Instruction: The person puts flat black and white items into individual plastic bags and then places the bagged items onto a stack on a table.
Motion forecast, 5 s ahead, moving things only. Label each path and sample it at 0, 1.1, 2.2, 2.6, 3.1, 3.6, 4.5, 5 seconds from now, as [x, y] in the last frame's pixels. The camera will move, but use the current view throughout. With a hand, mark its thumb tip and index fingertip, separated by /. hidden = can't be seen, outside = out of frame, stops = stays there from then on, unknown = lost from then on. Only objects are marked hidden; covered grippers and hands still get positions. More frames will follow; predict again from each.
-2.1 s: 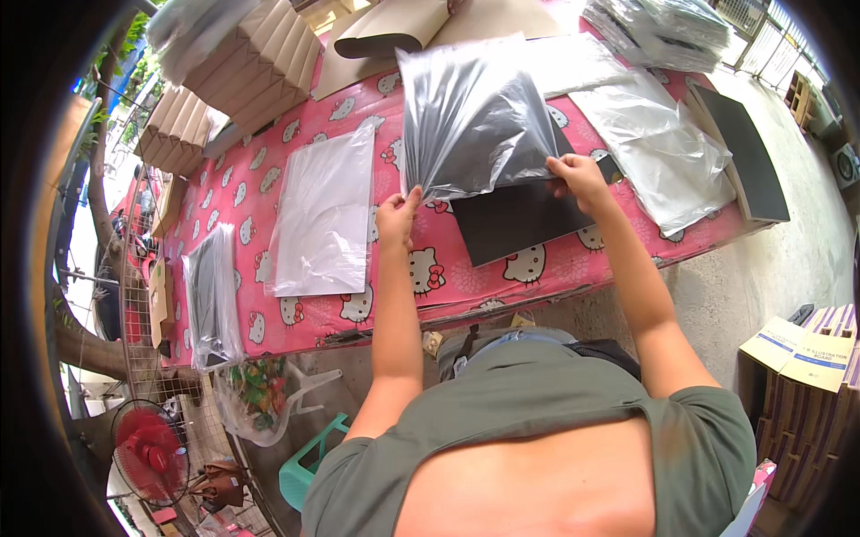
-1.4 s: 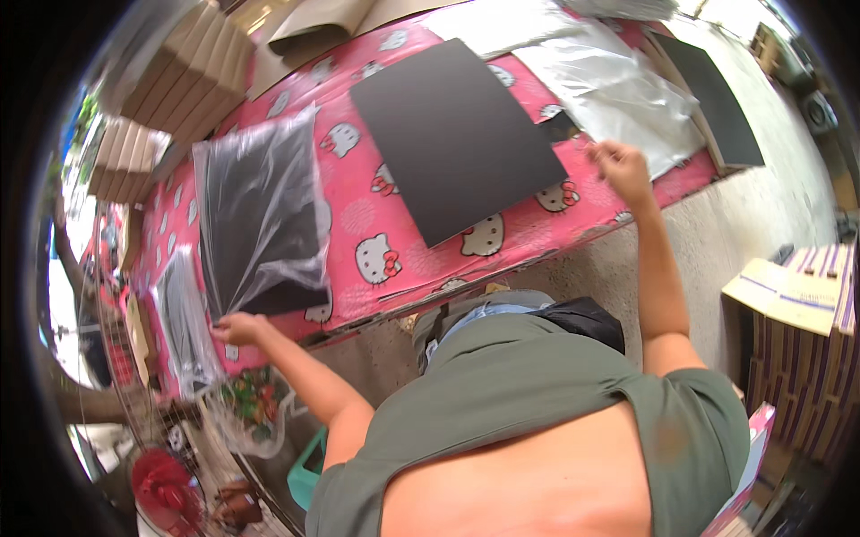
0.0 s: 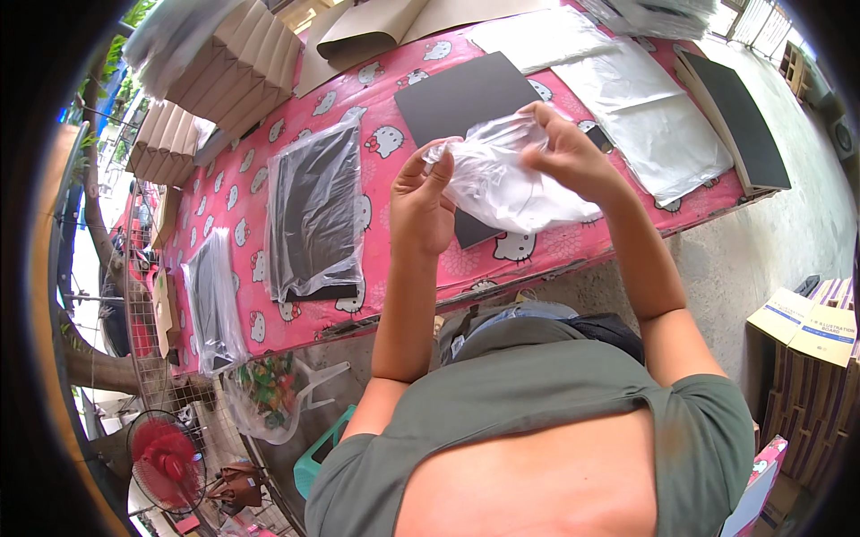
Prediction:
black and white board: [464, 107] [464, 107] [464, 107] [464, 107] [464, 107] [464, 107] [511, 182] [423, 66]
clear plastic bag: [511, 177] [476, 192] [509, 216] [468, 251] [450, 231] [465, 242] [520, 292] [386, 28]
left hand: [438, 155]/[440, 142] [403, 188]/[411, 183] [384, 227]/[416, 241] [352, 268]/[400, 216] [357, 251]/[412, 206] [424, 257]/[447, 238] [413, 303]/[411, 288] [298, 72]/[308, 76]
right hand: [521, 151]/[518, 138] [478, 166]/[477, 160] [532, 235]/[537, 200] [566, 254]/[538, 228] [573, 237]/[555, 234] [573, 244]/[559, 243] [610, 250]/[605, 241] outside

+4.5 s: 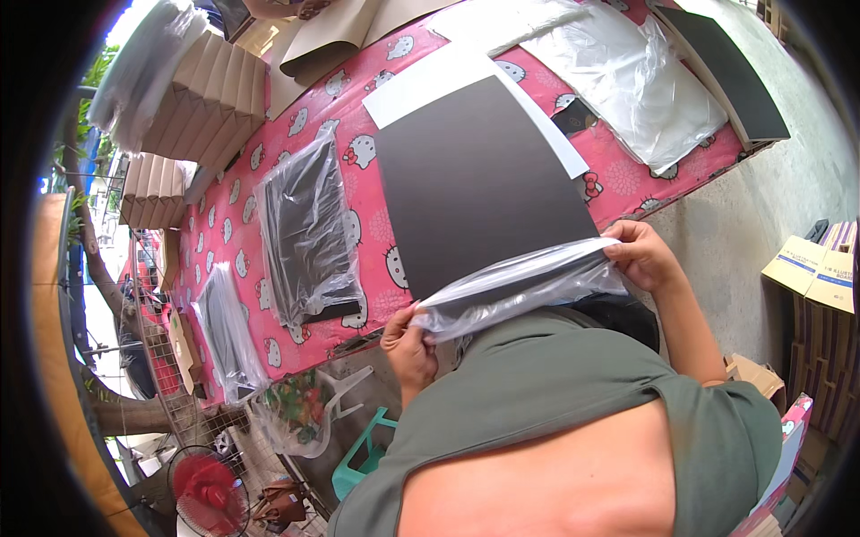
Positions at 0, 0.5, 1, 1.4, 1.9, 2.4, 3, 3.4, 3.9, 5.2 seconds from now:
black and white board: [477, 188] [380, 70] [448, 132] [420, 197] [277, 205] [296, 252] stops
clear plastic bag: [517, 286] [336, 38] [448, 129] [421, 193] [277, 205] [294, 249] stops
clear plastic bag: hidden hidden hidden hidden [649, 89] [649, 78] [442, 193] [443, 164] [482, 209] [401, 315]
left hand: [413, 310]/[410, 294] [259, 100]/[270, 102] [404, 195]/[401, 189] [364, 272]/[368, 261] [261, 315]/[253, 312] [270, 298]/[249, 316] [368, 220]/[376, 200] [367, 246]/[394, 188] [432, 186]/[435, 168] [309, 306]/[332, 273]
right hand: [607, 231]/[601, 222] outside [532, 144]/[532, 153] [518, 220]/[517, 228] [485, 251]/[485, 240] [606, 108]/[601, 101] [533, 113]/[556, 110] [534, 104]/[552, 98] [538, 104]/[556, 106] [542, 276]/[516, 253]

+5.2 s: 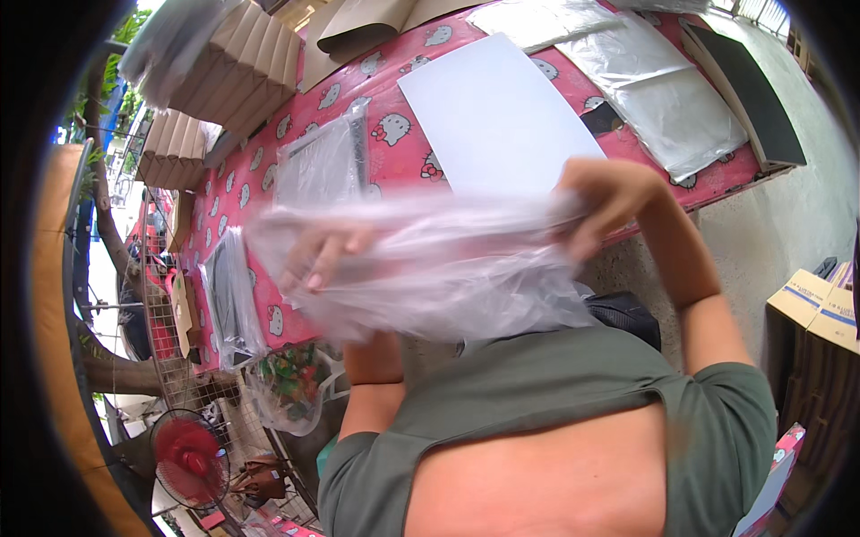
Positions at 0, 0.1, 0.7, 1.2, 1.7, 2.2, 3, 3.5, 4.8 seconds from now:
black and white board: [494, 121] [494, 121] [494, 121] [497, 128] [491, 179] [454, 69] [492, 182] [517, 178] [301, 204]
clear plastic bag: [437, 266] [493, 219] [510, 235] [544, 199] [532, 280] [412, 43] [490, 168] [522, 165] [301, 201]
left hand: [328, 263]/[358, 232] [328, 270]/[363, 238] [447, 270]/[463, 257] [466, 217]/[465, 212] [406, 281]/[412, 267] [350, 56]/[346, 53] [441, 223]/[428, 199] [478, 273]/[439, 238] [259, 276]/[262, 268]
right hand: [569, 255]/[544, 234] [558, 219]/[530, 214] [601, 202]/[588, 193] [611, 155]/[611, 145] [660, 208]/[653, 192] outside [591, 216]/[593, 188] [592, 261]/[611, 196] [365, 240]/[371, 238]

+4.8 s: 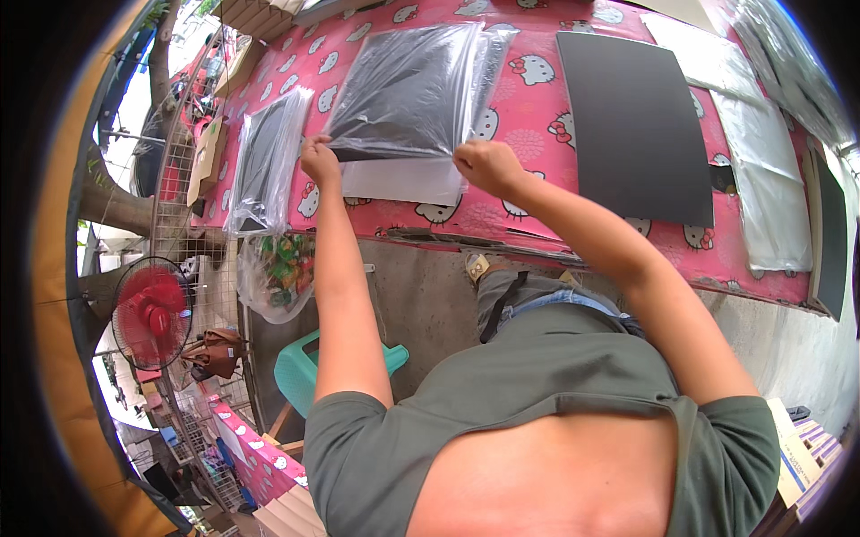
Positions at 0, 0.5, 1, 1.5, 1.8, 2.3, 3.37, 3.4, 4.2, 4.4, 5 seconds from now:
black and white board: [406, 94] [424, 114] stops
clear plastic bag: [406, 91] [424, 112] stops
clear plastic bag: [766, 181] [766, 181] [777, 195] [762, 252] [748, 253] [717, 233] [678, 221] [677, 220] [710, 281] [721, 236] [716, 246]
left hand: [316, 147]/[323, 141] [329, 181]/[318, 177] [438, 130]/[421, 117] [678, 189]/[677, 191] [654, 167]/[666, 161] [575, 126]/[607, 134] [576, 167]/[574, 146] [575, 164]/[573, 143] [592, 241]/[596, 242] [565, 179]/[580, 190] [567, 152]/[582, 149]
right hand: [460, 161]/[467, 162] [470, 236]/[470, 212] [781, 215]/[789, 223] [717, 181]/[724, 175] [706, 188]/[702, 189] [768, 198]/[756, 199] [605, 157]/[608, 152] [605, 157]/[609, 153] [671, 205]/[659, 213] [640, 271]/[659, 181] [669, 254]/[654, 242]

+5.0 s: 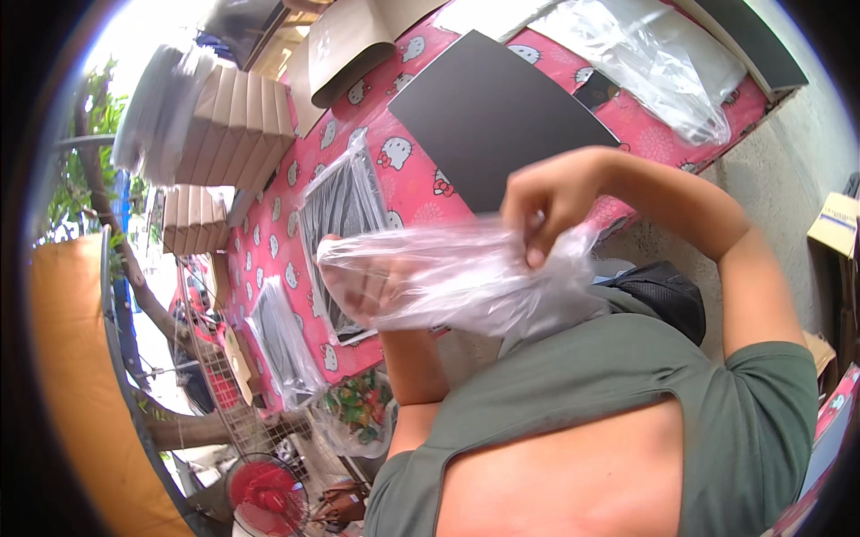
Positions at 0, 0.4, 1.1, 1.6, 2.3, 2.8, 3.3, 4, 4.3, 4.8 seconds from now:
black and white board: [494, 118] [494, 118] [494, 118] [494, 118] [507, 140] [501, 139] [473, 166] [411, 24] [514, 152] [520, 200]
clear plastic bag: [464, 279] [493, 209] [569, 225] [554, 230] [567, 229] [567, 220] [480, 151] outside [501, 120] [522, 192]
left hand: [393, 256]/[405, 239] [333, 279]/[354, 253] [480, 291]/[490, 280] [463, 264]/[473, 249] [491, 255]/[494, 255] [493, 248]/[496, 247] [344, 268]/[330, 229] [375, 97]/[359, 98] [446, 203]/[420, 177] [470, 316]/[456, 291]
right hand: [530, 254]/[521, 248] [585, 212]/[554, 216] [619, 124]/[617, 152] [632, 176]/[620, 178] [643, 166]/[631, 151] [637, 162]/[625, 149] [648, 46]/[619, 42] [485, 15]/[484, 6] [574, 122]/[569, 118] [627, 242]/[621, 225]

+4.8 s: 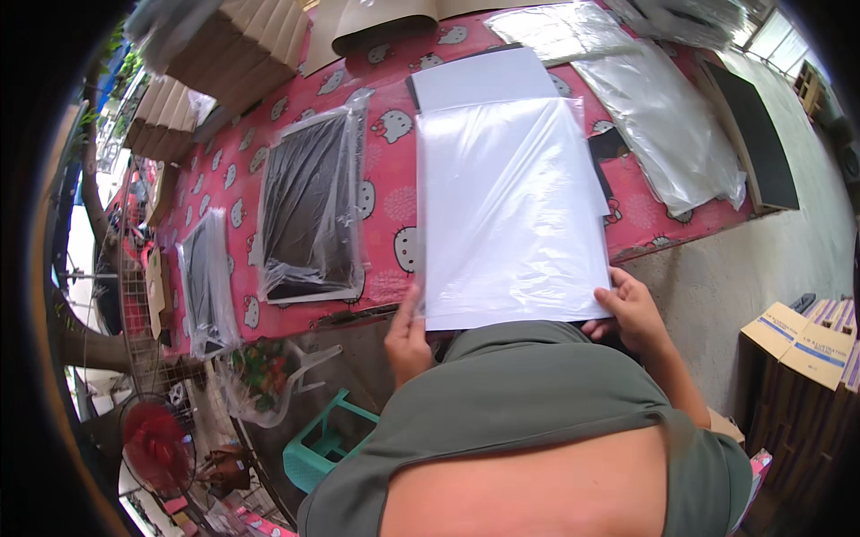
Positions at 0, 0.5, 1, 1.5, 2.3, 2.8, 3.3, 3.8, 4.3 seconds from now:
black and white board: [511, 215] [358, 135] [294, 212] [311, 210] stops
clear plastic bag: [508, 208] [358, 135] [295, 209] [311, 207] stops
clear plastic bag: [658, 128] [658, 128] [658, 128] [658, 128] [690, 169] [566, 222] [553, 228] [582, 234] [563, 282]
left hand: [417, 310]/[411, 281] [263, 276]/[281, 257] [262, 301]/[251, 307] [261, 271]/[251, 269] [403, 185]/[393, 164] [537, 179]/[539, 173] [452, 173]/[459, 157] [509, 218]/[517, 222] [511, 265]/[507, 250]
right hand: [594, 286]/[590, 269] [416, 230]/[423, 205] [630, 130]/[629, 130] [637, 196]/[636, 186] [691, 189]/[697, 180] [573, 227]/[590, 170] [581, 190]/[588, 192] [679, 147]/[668, 153] [583, 257]/[571, 256]

